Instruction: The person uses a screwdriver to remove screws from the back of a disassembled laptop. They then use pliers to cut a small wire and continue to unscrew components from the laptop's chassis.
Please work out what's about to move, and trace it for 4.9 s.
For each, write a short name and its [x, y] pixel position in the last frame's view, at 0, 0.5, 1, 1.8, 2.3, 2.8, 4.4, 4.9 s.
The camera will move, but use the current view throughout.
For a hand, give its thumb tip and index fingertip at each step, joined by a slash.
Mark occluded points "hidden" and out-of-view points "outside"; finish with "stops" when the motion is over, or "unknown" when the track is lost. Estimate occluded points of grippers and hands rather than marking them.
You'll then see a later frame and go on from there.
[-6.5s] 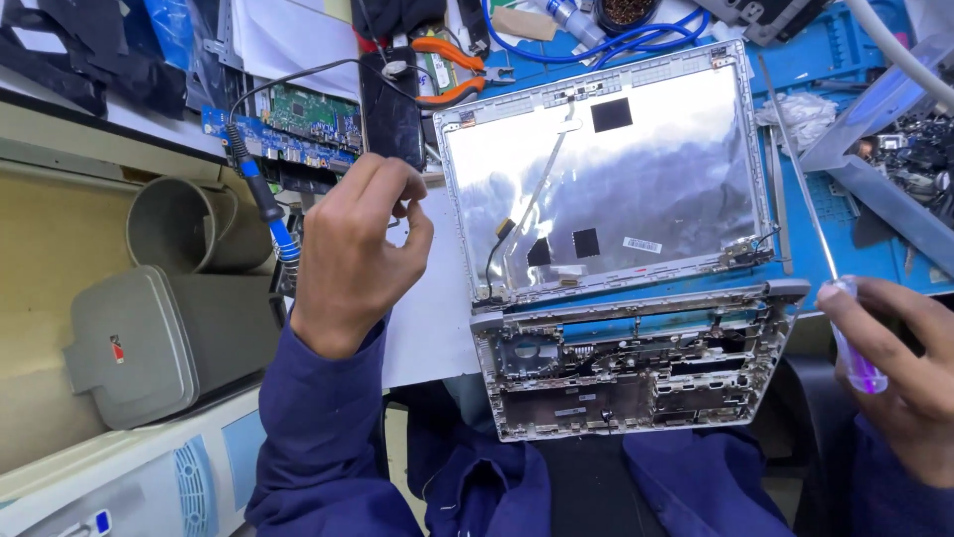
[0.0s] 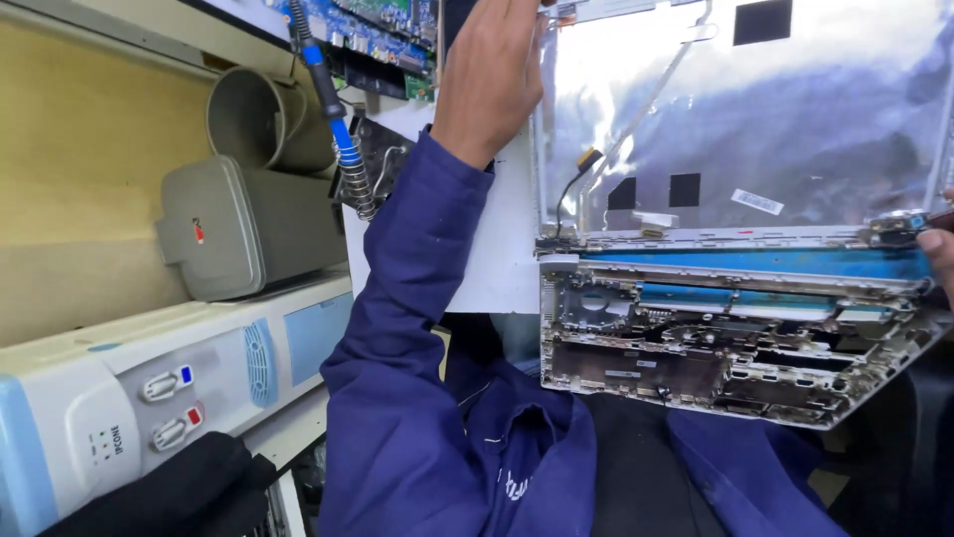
metal laptop hinge with long bracket: [544, 209] [544, 209] [540, 208] [560, 198] [532, 190] [623, 289] outside outside
laptop base chassis: [723, 340] [723, 340] [723, 340] [688, 339] [688, 338] [691, 339] [700, 341] [700, 341]
left hand: [529, 16]/outside [554, 40]/outside [518, 254]/[548, 223] [520, 228]/[535, 229] [502, 225]/[518, 225] [596, 321]/[613, 319] unknown

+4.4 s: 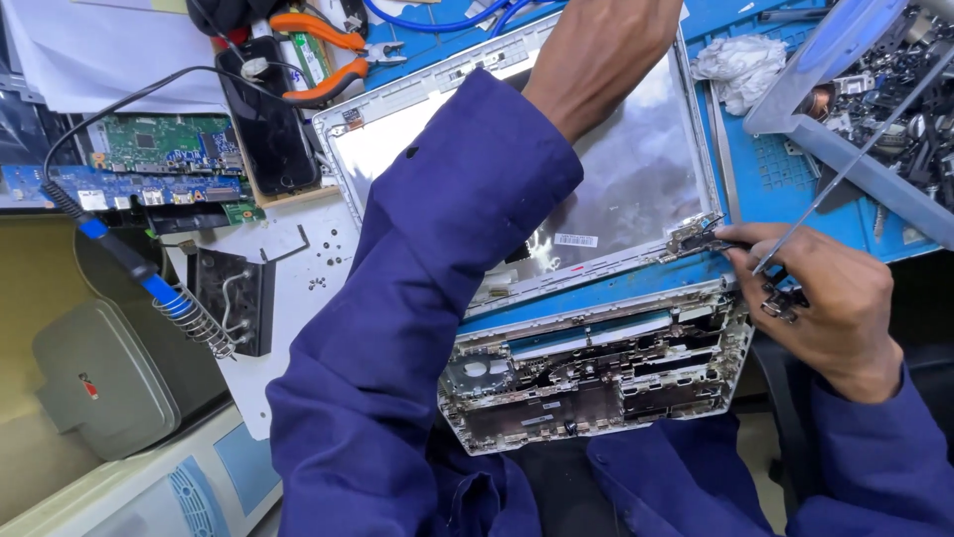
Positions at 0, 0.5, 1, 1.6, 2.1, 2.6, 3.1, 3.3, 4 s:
metal laptop hinge with long bracket: [805, 219] [801, 219] [901, 379] [896, 477] [911, 440] [849, 328] [826, 322] [824, 325] [774, 336]
metal laptop hinge with long bracket: [704, 224] [699, 222] [810, 255] [815, 352] [773, 339] [748, 257] [733, 259] [702, 257] [706, 270]
laptop base chassis: [596, 368] [596, 368] [596, 368] [596, 368] [596, 368] [596, 368] [596, 368] [551, 373] [555, 369]
right hand: [730, 257]/[747, 262] [724, 250]/[737, 261] [790, 322]/[808, 362] [795, 465]/[838, 473] [797, 412]/[836, 418] [753, 344]/[803, 367] [745, 344]/[783, 360] [738, 354]/[783, 372] [688, 337]/[731, 359]

